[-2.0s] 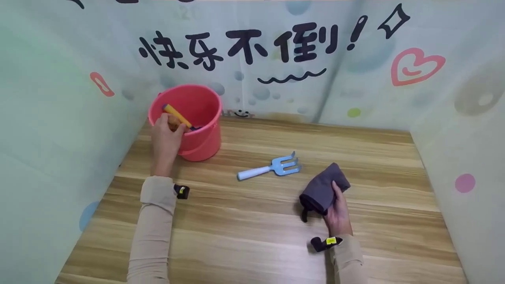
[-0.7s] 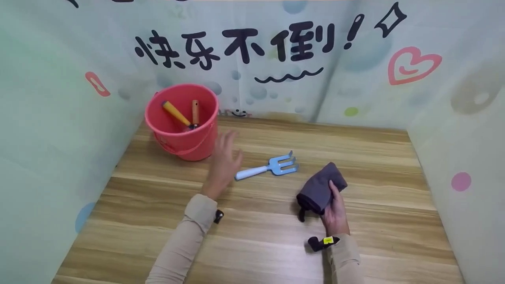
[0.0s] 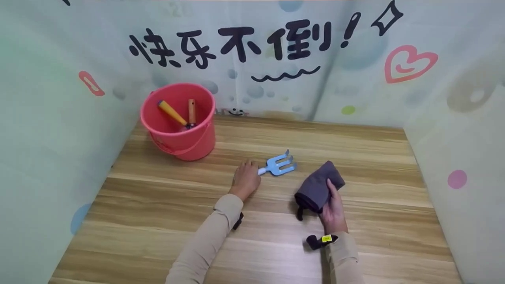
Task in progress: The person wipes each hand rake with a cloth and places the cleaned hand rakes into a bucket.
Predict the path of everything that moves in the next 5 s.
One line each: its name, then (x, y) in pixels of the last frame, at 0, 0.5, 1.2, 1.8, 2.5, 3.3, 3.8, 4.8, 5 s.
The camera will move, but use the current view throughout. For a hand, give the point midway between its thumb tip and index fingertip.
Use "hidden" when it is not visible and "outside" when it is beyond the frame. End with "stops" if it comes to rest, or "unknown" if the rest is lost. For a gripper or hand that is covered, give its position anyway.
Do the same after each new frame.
light blue hand rake: (267, 168) (270, 178) (283, 183) (283, 184) (282, 185) (277, 179) (284, 185) stops
dark gray cloth: (317, 189) (318, 189) (316, 204) (299, 206) (301, 197) (306, 197) (301, 207) (298, 199) (298, 196)
left hand: (256, 167) (267, 181) (281, 185) (281, 185) (280, 186) (276, 181) (282, 185) stops
right hand: (325, 172) (325, 173) (310, 180) (292, 181) (305, 172) (316, 172) (295, 179) (302, 172) (305, 171)

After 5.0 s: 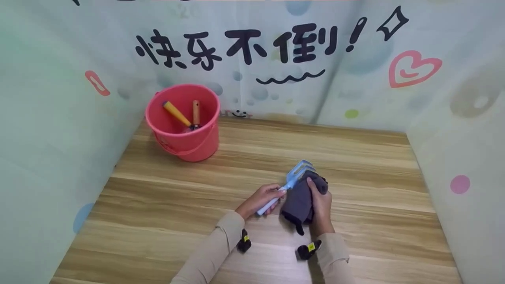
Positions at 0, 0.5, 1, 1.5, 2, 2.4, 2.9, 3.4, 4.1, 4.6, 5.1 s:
right hand: (309, 174) (315, 173) (310, 174) (292, 182) (297, 180) (304, 176) (311, 175) (315, 174) (296, 179) (307, 173) (310, 174)

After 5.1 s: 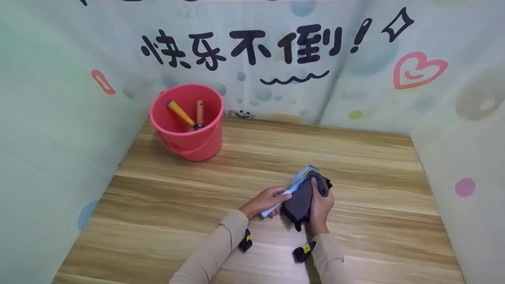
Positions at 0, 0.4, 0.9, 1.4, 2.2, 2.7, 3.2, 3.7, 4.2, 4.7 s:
light blue hand rake: (291, 191) (290, 190) (284, 183) (290, 188) (292, 195) (293, 192) (288, 184) (290, 188) (292, 194) (293, 194)
dark gray cloth: (304, 198) (306, 197) (307, 199) (303, 209) (305, 200) (307, 198) (304, 207) (301, 209) (306, 205) (310, 201)
left hand: (287, 193) (286, 191) (283, 184) (287, 190) (290, 195) (288, 194) (287, 184) (287, 187) (289, 193) (291, 194)
right hand: (313, 174) (317, 174) (314, 176) (299, 181) (312, 177) (319, 176) (305, 179) (299, 180) (312, 177) (319, 175)

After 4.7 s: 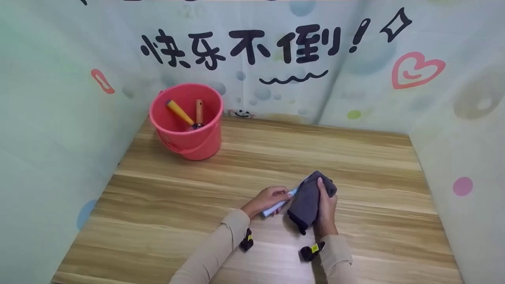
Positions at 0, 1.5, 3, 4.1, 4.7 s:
light blue hand rake: (292, 193) (287, 192) (281, 180) (288, 193) (288, 191)
left hand: (290, 193) (284, 189) (279, 178) (286, 190) (285, 188)
right hand: (318, 175) (300, 181) (308, 177) (309, 181) (316, 178)

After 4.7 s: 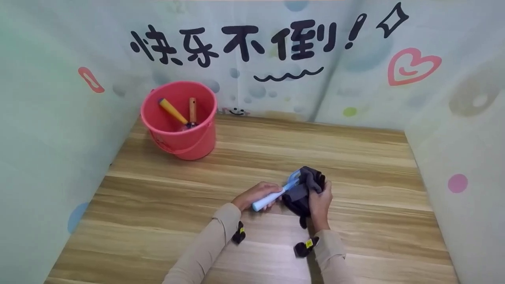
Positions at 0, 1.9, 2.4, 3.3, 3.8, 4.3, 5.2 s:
light blue hand rake: (284, 190) (292, 194) (292, 192) (292, 191) (288, 184) (283, 177) (287, 180)
dark gray cloth: (303, 192) hidden (308, 198) (323, 190) (332, 187) (301, 202) (296, 207)

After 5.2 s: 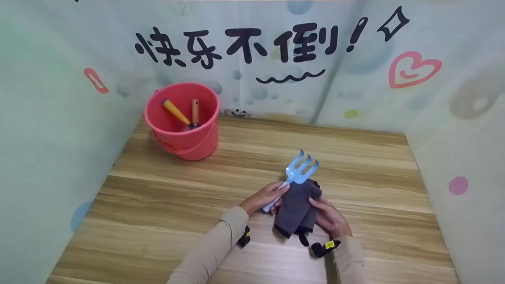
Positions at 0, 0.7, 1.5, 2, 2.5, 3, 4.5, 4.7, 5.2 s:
light blue hand rake: (288, 181) (291, 184) (292, 188) (288, 183) (289, 182) (293, 186) (295, 191) stops
dark gray cloth: (297, 208) (313, 194) (322, 194) (313, 198) (303, 211) (305, 205) (314, 199) stops
left hand: (287, 184) (286, 188) (288, 191) (284, 188) (284, 185) (286, 190) (286, 194) stops
right hand: (305, 189) (323, 179) (335, 180) (324, 180) (306, 190) (313, 186) (326, 181) unknown

